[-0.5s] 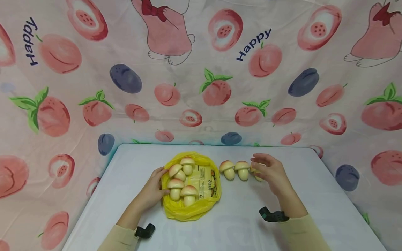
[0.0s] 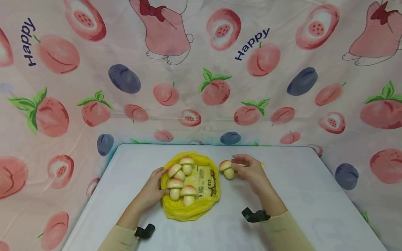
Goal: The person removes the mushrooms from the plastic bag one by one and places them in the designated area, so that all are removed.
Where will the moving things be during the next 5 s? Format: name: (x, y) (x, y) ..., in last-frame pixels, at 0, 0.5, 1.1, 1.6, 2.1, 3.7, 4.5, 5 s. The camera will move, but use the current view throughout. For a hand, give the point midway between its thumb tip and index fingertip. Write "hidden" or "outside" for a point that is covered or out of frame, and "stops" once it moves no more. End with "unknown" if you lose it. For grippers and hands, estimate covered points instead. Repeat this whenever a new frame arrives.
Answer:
toy mushroom with pink cap: (188, 195) (188, 195) (188, 195) (188, 195) (188, 195) (197, 186) (214, 181) (223, 180)
right hand: (233, 160) (217, 166) (203, 177) (197, 184) (193, 188) (200, 178) (217, 173) (227, 172)

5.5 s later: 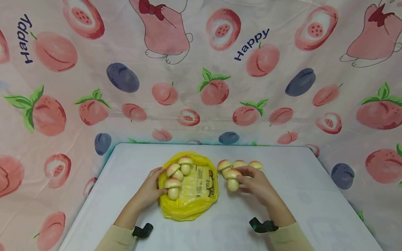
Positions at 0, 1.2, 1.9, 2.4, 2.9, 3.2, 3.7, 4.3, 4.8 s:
toy mushroom with pink cap: (232, 179) (261, 179) (270, 179) (272, 177) (272, 174) (271, 173) stops
right hand: (236, 172) (265, 173) (274, 172) (277, 171) (276, 167) (275, 166) (275, 164) (275, 163) (280, 164)

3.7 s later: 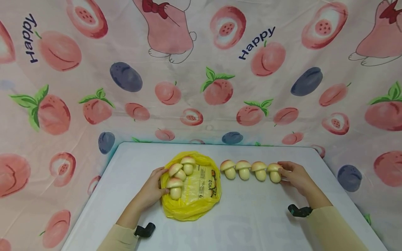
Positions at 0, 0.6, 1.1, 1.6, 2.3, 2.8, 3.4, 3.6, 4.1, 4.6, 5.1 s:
right hand: (279, 165) (280, 164) (284, 165) (288, 164) (275, 162) (259, 164) (243, 166) (235, 169) (221, 171) (211, 174) (199, 177)

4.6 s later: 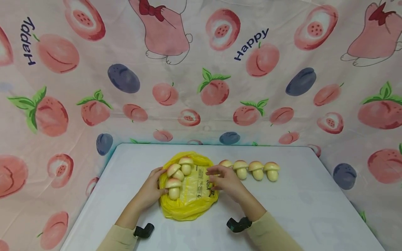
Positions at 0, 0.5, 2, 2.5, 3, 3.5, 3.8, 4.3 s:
right hand: (209, 173) (197, 177) (180, 182) (178, 182) (176, 182) (177, 182) (178, 182) (183, 178)

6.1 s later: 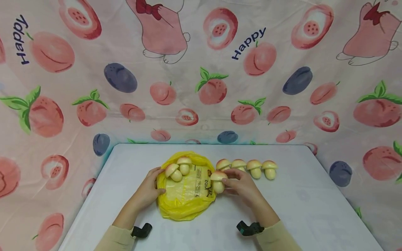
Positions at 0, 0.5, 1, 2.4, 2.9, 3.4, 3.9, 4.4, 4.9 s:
toy mushroom with pink cap: (218, 182) (225, 184) (229, 186) (231, 183) stops
right hand: (223, 175) (228, 178) (232, 180) (239, 178) (245, 174) (243, 168) (231, 165) (217, 163) (206, 162)

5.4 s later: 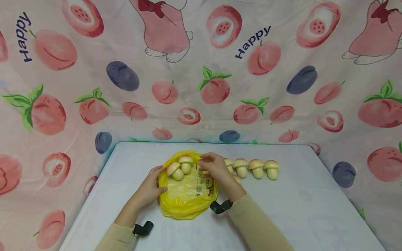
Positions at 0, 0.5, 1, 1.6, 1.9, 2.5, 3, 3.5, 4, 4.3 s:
toy mushroom with pink cap: (186, 165) (186, 165) (186, 165) (185, 164) (185, 164) (186, 165) (188, 165) (193, 164) (198, 164) (203, 164)
right hand: (200, 159) (195, 159) (192, 158) (189, 158) (189, 158) (190, 159) (192, 158) (196, 157) (202, 157) (207, 158)

